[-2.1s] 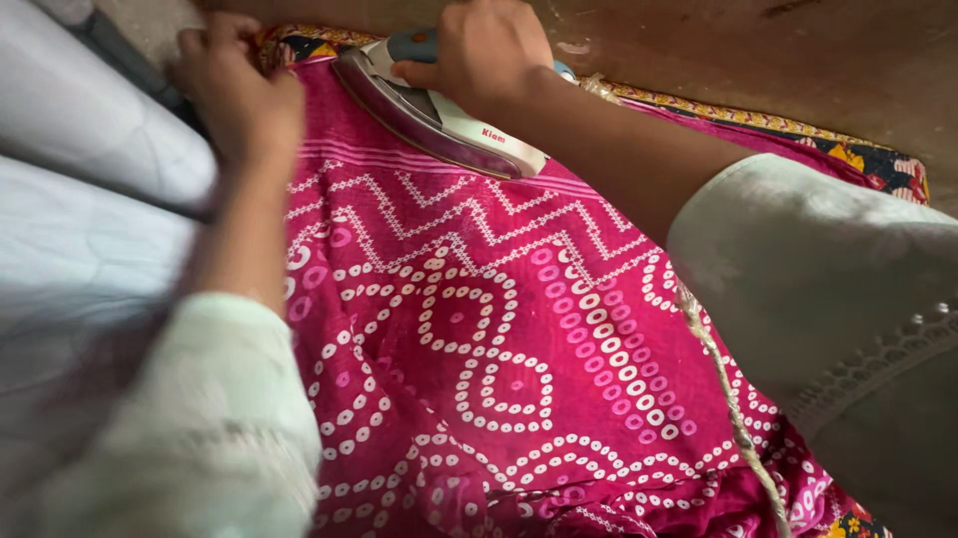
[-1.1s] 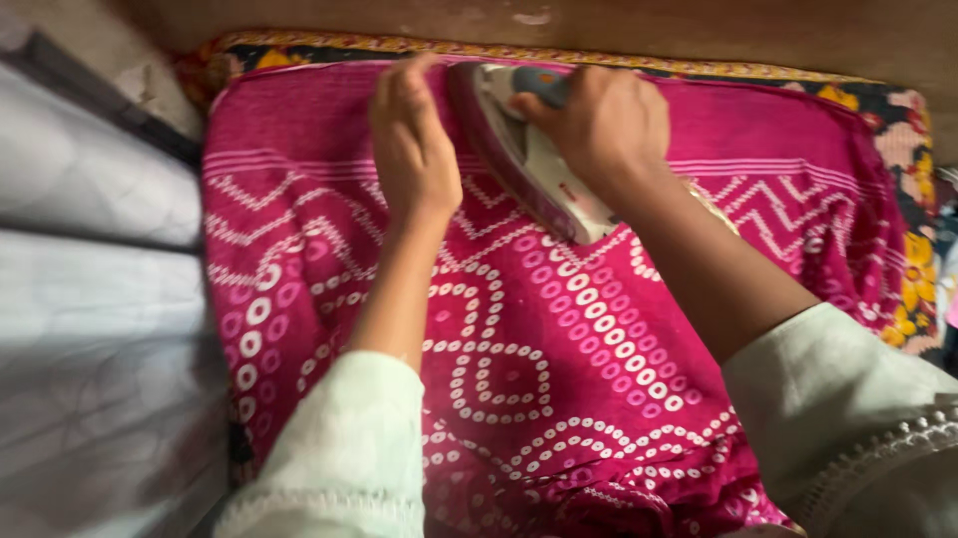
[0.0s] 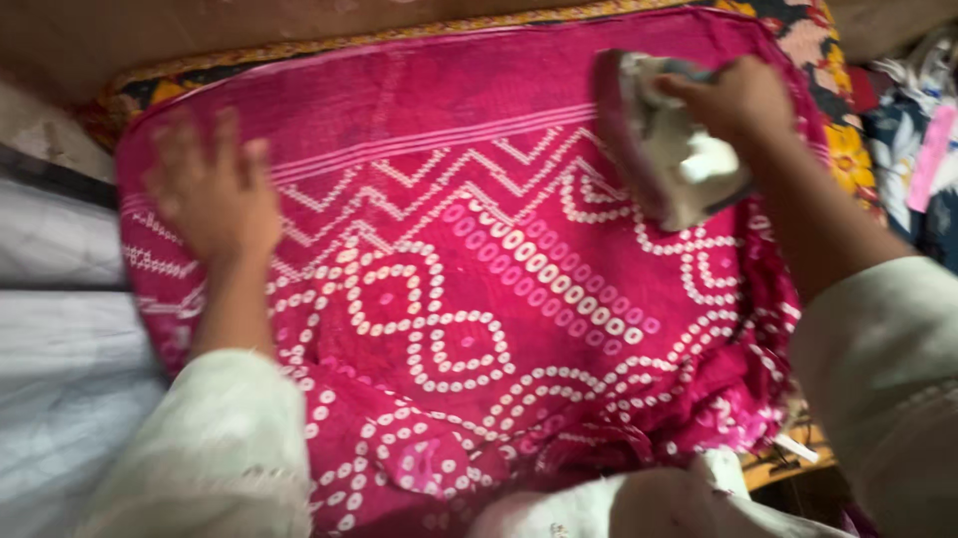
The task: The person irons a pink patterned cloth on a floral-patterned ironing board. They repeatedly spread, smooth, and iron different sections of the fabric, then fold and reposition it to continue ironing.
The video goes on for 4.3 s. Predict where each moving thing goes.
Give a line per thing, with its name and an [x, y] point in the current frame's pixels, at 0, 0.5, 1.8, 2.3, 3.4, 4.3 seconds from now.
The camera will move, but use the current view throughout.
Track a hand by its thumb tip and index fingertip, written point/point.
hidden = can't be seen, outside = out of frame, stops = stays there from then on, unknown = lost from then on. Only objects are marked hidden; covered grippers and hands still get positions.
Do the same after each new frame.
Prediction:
white and blue clothes iron: [674, 138] [427, 222] [520, 426] [511, 345] [590, 416] [928, 251]
pink cloth with white patterns: [472, 269] [482, 291] [526, 300] stops
left hand: [261, 143]/[225, 111] [280, 341]/[221, 300] [469, 456]/[450, 429] [421, 474]/[434, 446] [429, 385]/[425, 354] [580, 357]/[561, 310]
right hand: [659, 88]/[705, 119] [381, 186]/[449, 174] [472, 418]/[521, 384] [465, 308]/[520, 290] [549, 402]/[585, 395] [936, 298]/[904, 289]

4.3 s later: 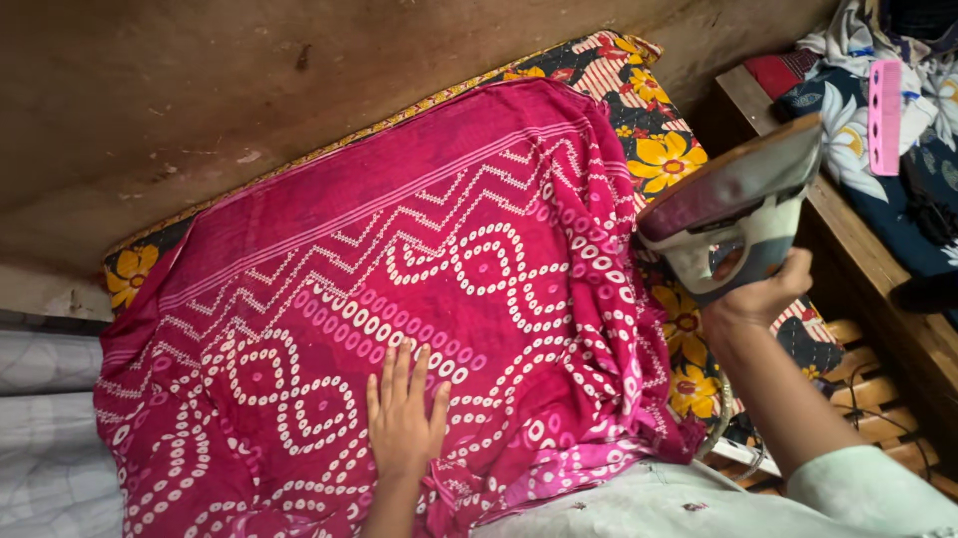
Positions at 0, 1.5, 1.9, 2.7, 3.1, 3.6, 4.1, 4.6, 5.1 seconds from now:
white and blue clothes iron: [733, 209] [708, 239] stops
pink cloth with white patterns: [397, 329] [396, 364] [402, 374] [408, 384] [384, 418] [349, 446] [355, 442] [357, 429] [454, 351]
left hand: [446, 385]/[421, 346] [401, 425]/[406, 419] [246, 370]/[225, 359] [160, 414]/[131, 405] [191, 449]/[175, 453] outside outside outside [293, 532]/[288, 506]
right hand: [792, 249]/[756, 249] [481, 372]/[453, 349] [611, 362]/[593, 329] [250, 427]/[229, 382] [225, 451]/[188, 410] [192, 536]/[176, 513] [237, 404]/[232, 392] [218, 387]/[186, 379] [373, 403]/[351, 378]

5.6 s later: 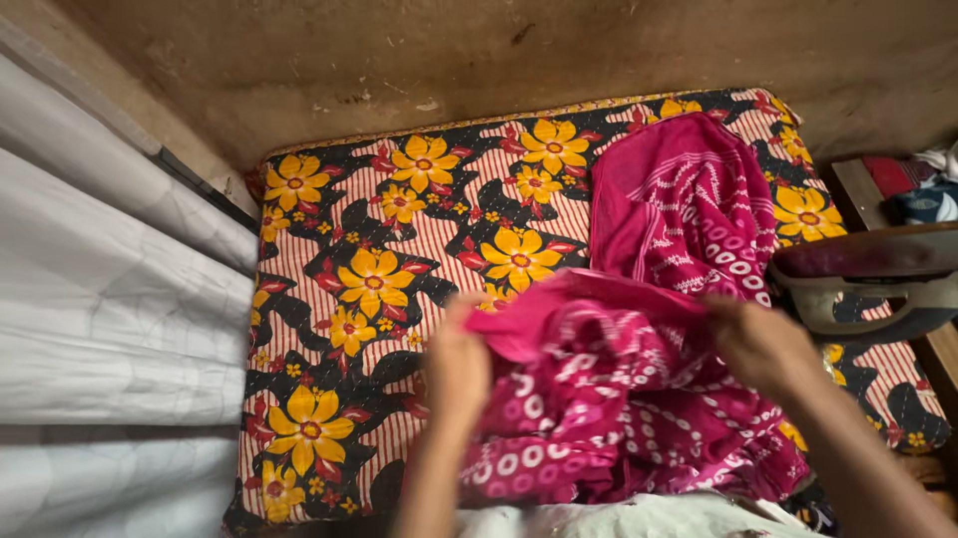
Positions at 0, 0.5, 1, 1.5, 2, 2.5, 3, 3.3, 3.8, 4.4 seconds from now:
pink cloth with white patterns: [644, 351] [546, 235] [545, 259] [523, 260] [531, 231] [563, 274] [538, 302] [543, 298] [533, 299] [522, 304]
left hand: [462, 336]/[482, 300] [145, 160]/[156, 117] [232, 173]/[229, 163] [279, 147]/[281, 137] [371, 199]/[354, 183] [486, 389]/[483, 340] [408, 439]/[429, 407] [424, 361]/[402, 367] [363, 356]/[368, 332] [526, 317]/[520, 290]
right hand: [715, 320]/[699, 302] [783, 54]/[776, 55] [665, 83]/[674, 79] [654, 109]/[669, 106] [622, 158]/[644, 142] [633, 406]/[622, 354] [677, 400]/[678, 371] [618, 380]/[635, 350] [600, 377]/[606, 340] [777, 293]/[839, 308]

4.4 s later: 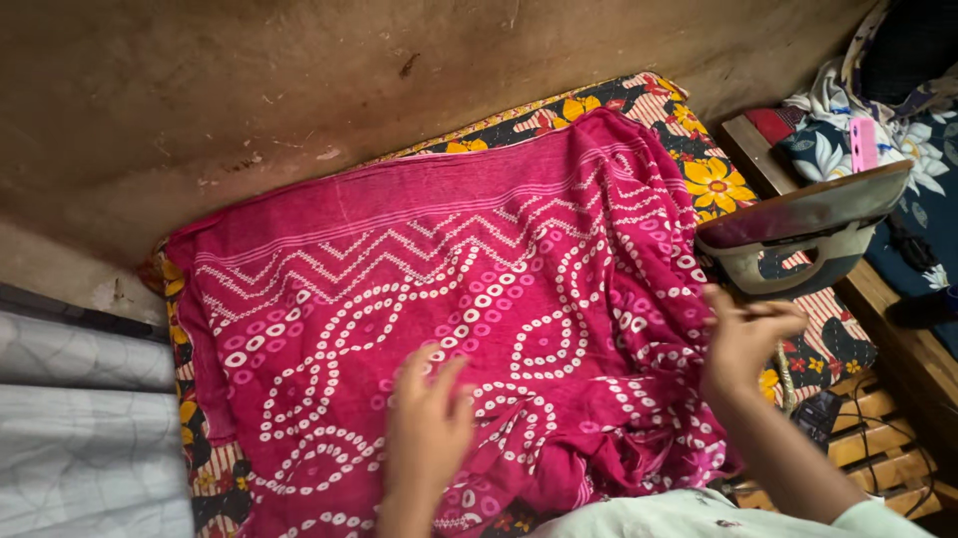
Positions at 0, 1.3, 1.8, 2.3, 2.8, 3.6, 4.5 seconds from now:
white and blue clothes iron: [801, 232] [508, 224] [567, 185] [526, 177] [444, 177] [343, 193] [331, 233]
left hand: [462, 391]/[450, 359] [553, 391]/[511, 342] [502, 285]/[490, 287] [404, 173]/[395, 161] [333, 194]/[319, 190] [247, 221]/[233, 199] [203, 264]/[193, 249]
right hand: [701, 292]/[759, 296] [487, 204]/[515, 193] [545, 155]/[575, 150] [508, 162]/[526, 142] [422, 168]/[446, 149] [321, 193]/[348, 173] [308, 240]/[333, 213]

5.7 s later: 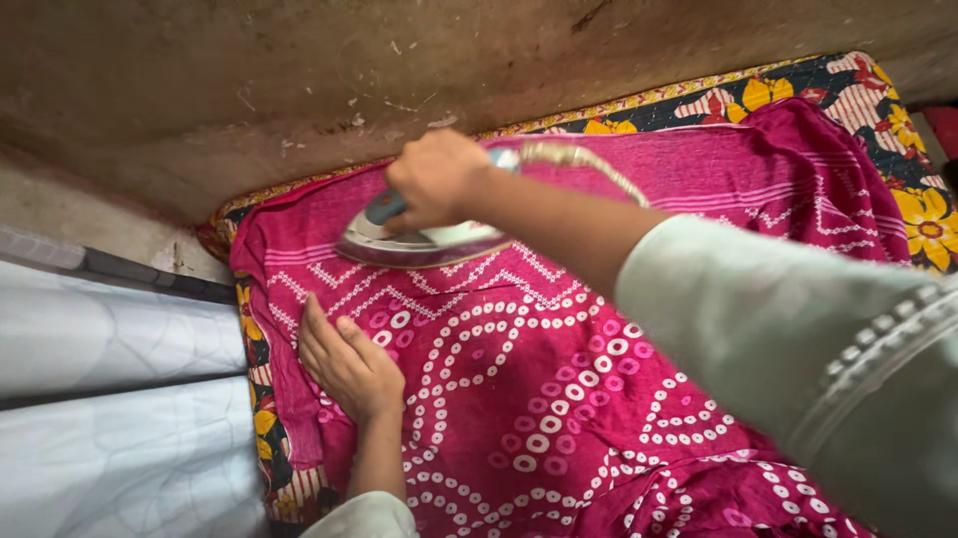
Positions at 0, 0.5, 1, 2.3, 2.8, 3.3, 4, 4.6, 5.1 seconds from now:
white and blue clothes iron: [424, 224] [476, 309] outside outside outside stops
pink cloth with white patterns: [546, 344] [546, 344] [546, 344] [546, 344] [546, 344] [601, 348] [616, 392] [665, 405] [671, 400]
left hand: [344, 316]/[312, 294] [292, 338]/[297, 313] [519, 352]/[514, 336] [681, 427]/[662, 375] [595, 407]/[575, 389] [732, 532]/[722, 521] [455, 372]/[436, 353] outside/[633, 508] outside
right hand: [391, 240]/[423, 203] [445, 312]/[464, 278] [785, 376]/[761, 345] outside [935, 381]/outside [709, 465]/[671, 420] [699, 479]/[649, 391] [714, 450]/[674, 398] outside/[732, 507]

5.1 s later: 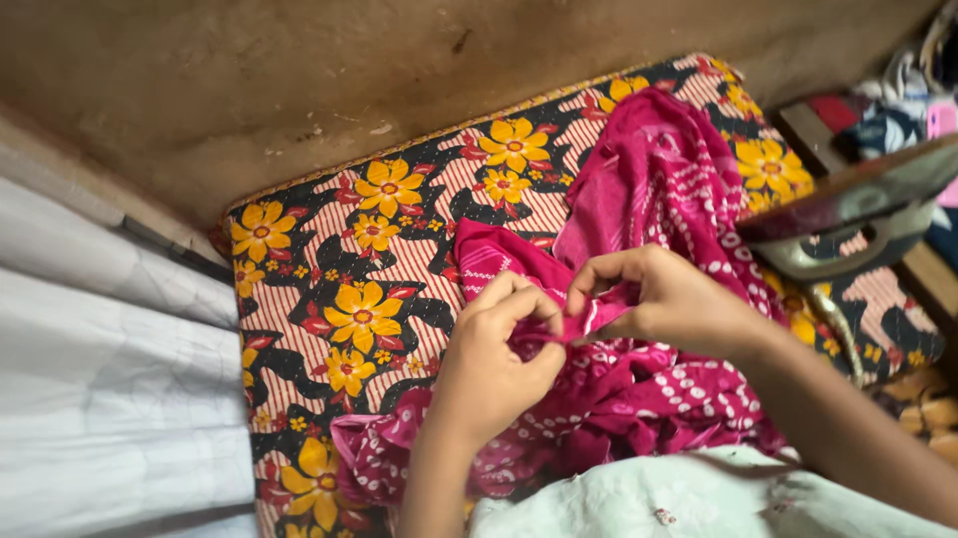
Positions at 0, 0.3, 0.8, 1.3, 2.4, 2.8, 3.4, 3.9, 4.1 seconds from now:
pink cloth with white patterns: [599, 329] [618, 319] [602, 333] [586, 336] [476, 383] [488, 342] [482, 334] [434, 283] [461, 294]
left hand: [554, 344]/[550, 324] [565, 374]/[538, 352] [399, 308]/[392, 289] [377, 392]/[371, 362] [320, 378]/[301, 386] [303, 350]/[274, 366] [107, 462]/[54, 451] [122, 295]/[102, 290] [189, 245]/[172, 241]
right hand: [584, 350]/[568, 318] [597, 384]/[585, 349] [670, 256]/[671, 248] [671, 275]/[689, 275] [622, 197]/[617, 201] [729, 72]/[725, 85] [845, 48]/[837, 51] outside outside

